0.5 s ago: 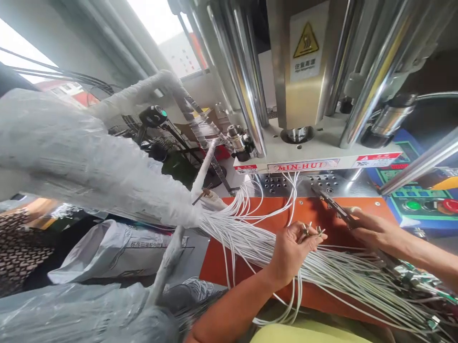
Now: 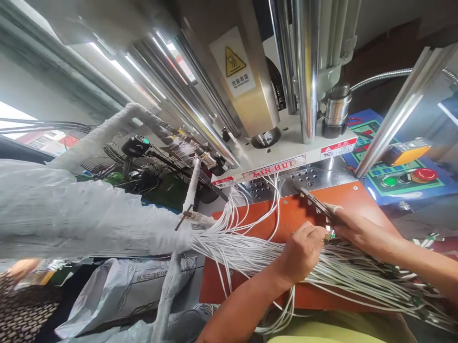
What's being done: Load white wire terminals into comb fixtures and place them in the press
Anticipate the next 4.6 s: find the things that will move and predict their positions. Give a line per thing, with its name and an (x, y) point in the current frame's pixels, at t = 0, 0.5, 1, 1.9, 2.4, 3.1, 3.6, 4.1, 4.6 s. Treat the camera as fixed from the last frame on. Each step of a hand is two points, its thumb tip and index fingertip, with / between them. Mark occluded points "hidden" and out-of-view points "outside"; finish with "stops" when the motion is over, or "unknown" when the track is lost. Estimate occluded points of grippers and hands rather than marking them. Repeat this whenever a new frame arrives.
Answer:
small bunch of white wires with green terminals: (301, 262) (302, 253) (302, 253) (297, 252) (298, 256) (300, 257) (300, 256) (299, 245) (296, 245)
metal comb fixture: (314, 202) (328, 195) (326, 197) (323, 199) (326, 201) (334, 199) (342, 200) (335, 200) (329, 202)
left hand: (321, 239)/(331, 237) (316, 233)/(330, 233) (316, 232)/(327, 233) (316, 217)/(318, 219) (313, 220)/(316, 226) (310, 220)/(316, 222) (309, 220)/(318, 221) (309, 210)/(313, 214) (304, 206)/(304, 206)

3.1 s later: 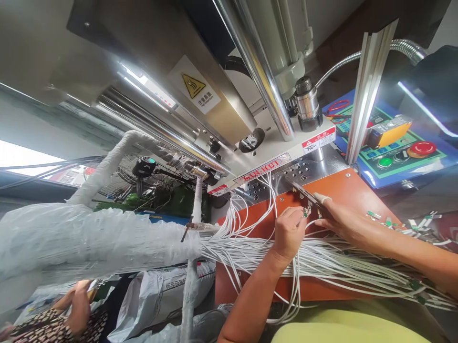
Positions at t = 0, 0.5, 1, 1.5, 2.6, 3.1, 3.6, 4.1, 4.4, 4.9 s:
small bunch of white wires with green terminals: (297, 252) (297, 252) (295, 241) (293, 241) hidden hidden (294, 236) stops
left hand: (304, 215)/(310, 216) (303, 215)/(312, 215) (301, 205)/(306, 208) (295, 203)/(296, 202) unknown

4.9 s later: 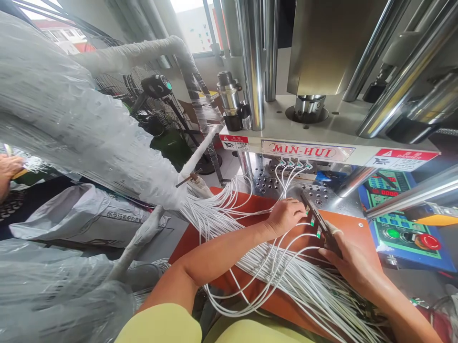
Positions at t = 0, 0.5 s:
metal comb fixture: (321, 225) (320, 235)
left hand: (305, 214)/(305, 219) (308, 220)/(314, 212)
right hand: (322, 248)/(321, 237) (323, 249)/(330, 244)

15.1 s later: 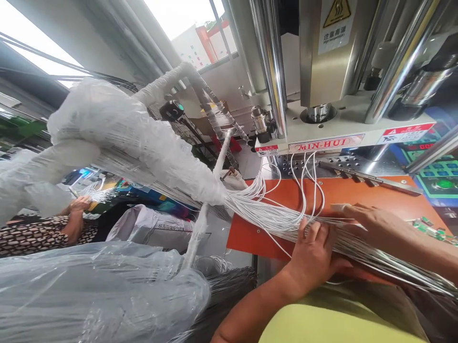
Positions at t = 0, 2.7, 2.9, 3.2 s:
small bunch of white wires with green terminals: (329, 221) (351, 197) (358, 199) (368, 193)
single white wire: hidden hidden (448, 223) (388, 234)
left hand: (349, 261)/(336, 226) (354, 198)/(345, 213) (372, 207)/(357, 213) (382, 204)/(366, 202)

